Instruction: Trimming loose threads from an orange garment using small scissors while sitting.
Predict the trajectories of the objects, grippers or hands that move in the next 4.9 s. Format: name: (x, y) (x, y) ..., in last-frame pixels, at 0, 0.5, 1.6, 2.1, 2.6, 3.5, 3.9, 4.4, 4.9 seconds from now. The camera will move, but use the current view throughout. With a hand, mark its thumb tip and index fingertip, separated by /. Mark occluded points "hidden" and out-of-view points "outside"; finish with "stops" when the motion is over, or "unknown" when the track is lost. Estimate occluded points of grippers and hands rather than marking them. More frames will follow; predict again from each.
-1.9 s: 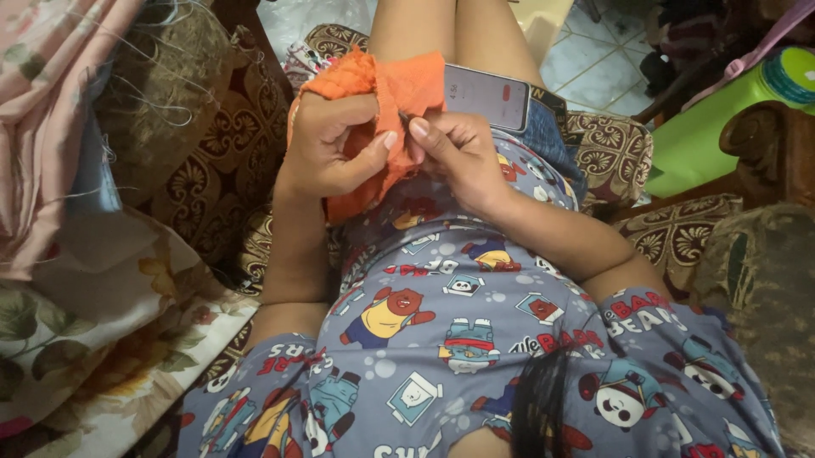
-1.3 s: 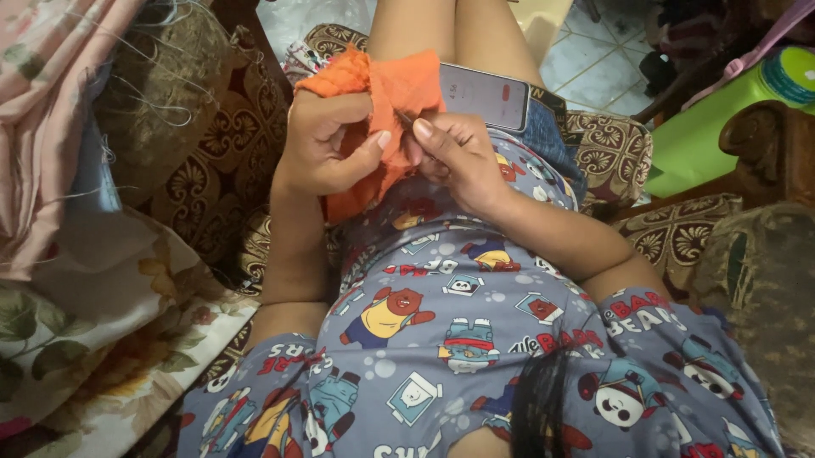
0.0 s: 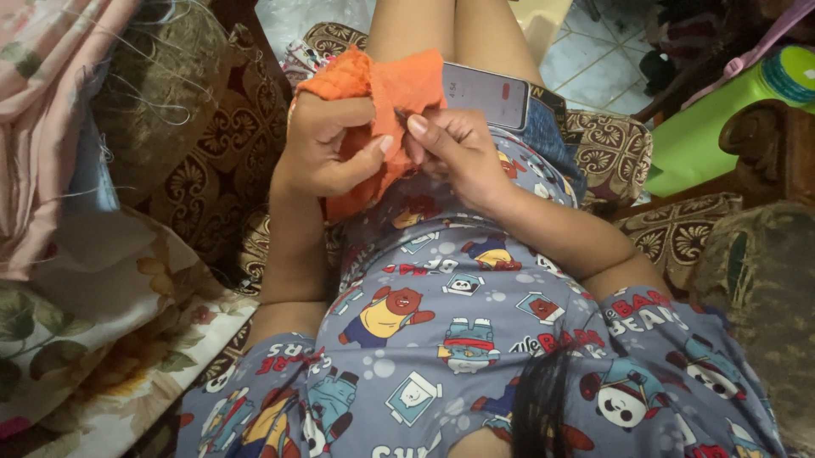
orange garment: (381, 112) (380, 112) (366, 102) (376, 113) (373, 91) (374, 85) (378, 103) stops
small pink thread snips: (405, 121) (403, 124) (433, 114) (454, 105) (453, 105) (429, 151) (413, 158) (426, 143) (428, 141)
left hand: (391, 135)/(355, 148) (388, 137)/(345, 151) (405, 159)/(399, 168) (394, 94)/(381, 41) (398, 86)/(402, 93) (408, 95)/(376, 126) (403, 107)/(379, 127) (411, 93)/(369, 122) (391, 97)/(386, 104)
right hand: (414, 121)/(418, 163) (414, 125)/(414, 166) (398, 124)/(416, 127) (417, 95)/(436, 108) (416, 94)/(424, 84) (402, 125)/(400, 129) (382, 171)/(393, 144) (436, 130)/(404, 115) (432, 117)/(397, 97)

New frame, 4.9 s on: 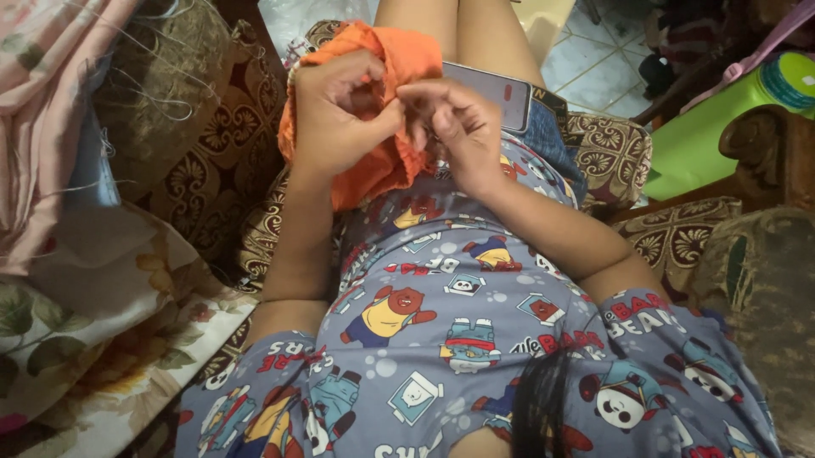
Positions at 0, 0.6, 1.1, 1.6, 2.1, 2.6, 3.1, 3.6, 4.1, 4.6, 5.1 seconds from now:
small pink thread snips: (433, 140) (418, 128) (418, 125) (424, 119) (417, 121) (420, 121) (416, 120) stops
left hand: (396, 95)/(391, 102) (385, 102)/(359, 121) (389, 106)/(353, 130) (395, 103)/(363, 126) (397, 105)/(383, 126) (393, 105)/(372, 124) (393, 104)/(374, 127) (384, 99)/(368, 117) (386, 105)/(360, 124) (388, 116)/(347, 126) (392, 119)/(351, 132)
right hand: (438, 116)/(402, 95) (419, 117)/(396, 94) (424, 113)/(405, 94) (441, 107)/(401, 130) (431, 106)/(408, 144) (435, 107)/(412, 146) (430, 105)/(408, 142) (424, 104)/(417, 154) stops

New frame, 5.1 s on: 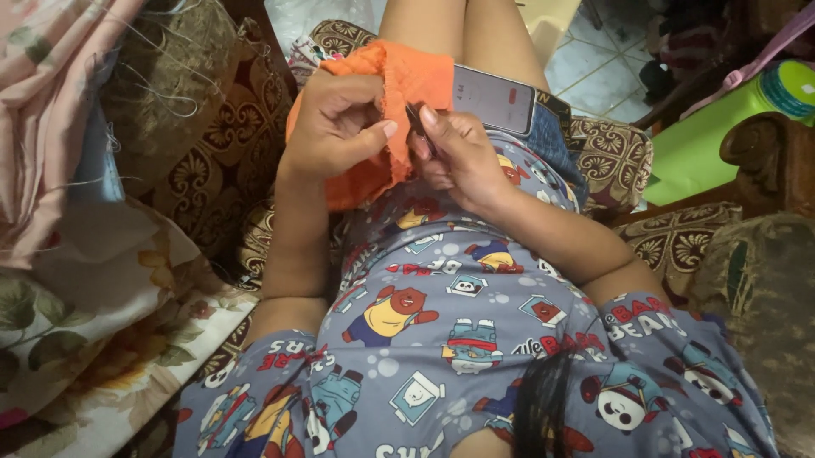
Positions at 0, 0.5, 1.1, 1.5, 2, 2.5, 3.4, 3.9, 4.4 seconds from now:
small pink thread snips: (418, 126) (418, 125) (451, 120) (466, 113) (462, 118) (454, 124) (480, 105) (473, 95) (486, 98)
left hand: (398, 120)/(356, 131) (400, 120)/(351, 127) (387, 112)/(344, 127) (392, 110)/(350, 124) (391, 109)/(349, 123) (399, 110)/(363, 128) (360, 83)/(370, 69) (376, 68)/(355, 55) (414, 87)/(382, 37)
right hand: (428, 110)/(425, 158) (424, 114)/(428, 153) (414, 132)/(440, 137) (419, 123)/(433, 117) (409, 134)/(430, 118) (400, 144)/(423, 130) (428, 105)/(450, 121) (414, 110)/(445, 117) (426, 99)/(447, 94)

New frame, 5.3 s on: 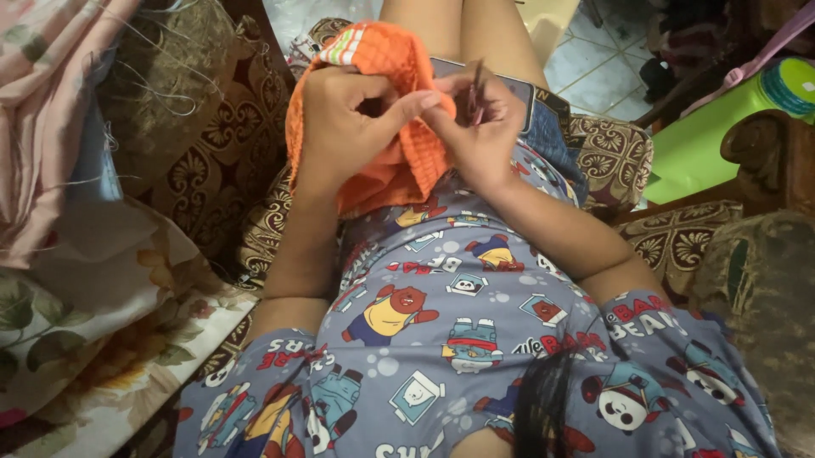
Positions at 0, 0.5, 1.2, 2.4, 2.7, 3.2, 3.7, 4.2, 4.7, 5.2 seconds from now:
small pink thread snips: (478, 97) (456, 106) (477, 90) (422, 112) (460, 91) (478, 86) (496, 76) (423, 116) stops
left hand: (434, 94)/(383, 125) (399, 103)/(381, 112) (397, 116)/(370, 129) (406, 78)/(376, 98) (391, 80)/(363, 97) (398, 86)/(384, 100) (407, 92)/(377, 111) (407, 95)/(383, 114) (402, 86)/(375, 104) (404, 88)/(383, 108)
right hand: (422, 96)/(436, 90) (397, 123)/(417, 91) (418, 102)/(435, 85) (434, 97)/(410, 136) (441, 105)/(433, 113) (431, 93)/(441, 95) (447, 77)/(469, 67) (438, 103)/(409, 143) stops

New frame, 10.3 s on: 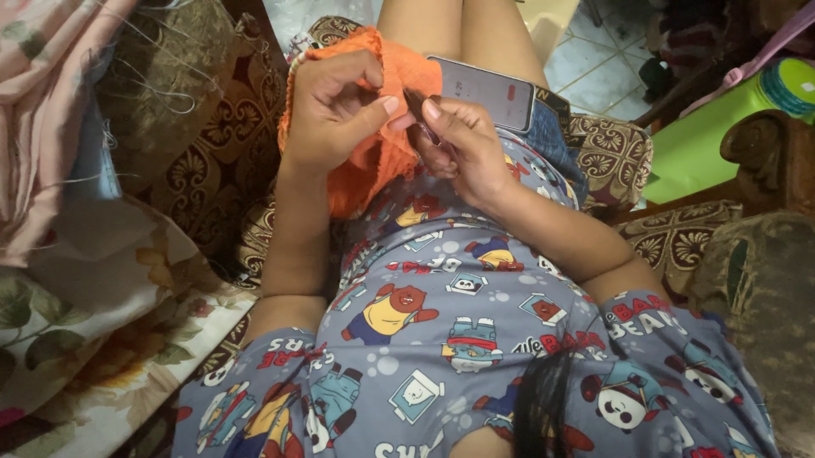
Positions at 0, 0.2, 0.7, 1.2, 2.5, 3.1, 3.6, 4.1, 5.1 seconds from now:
small pink thread snips: (422, 117) (423, 112) (423, 111) (420, 111) (455, 120) (455, 110) (465, 94) (460, 104) (450, 115)
right hand: (430, 107)/(399, 127) (431, 108)/(407, 130) (429, 106)/(412, 133) (426, 108)/(413, 139) (409, 140)/(424, 117) (407, 133)/(422, 111) (409, 114)/(429, 99) (425, 112)/(436, 95) (409, 128)/(424, 118)

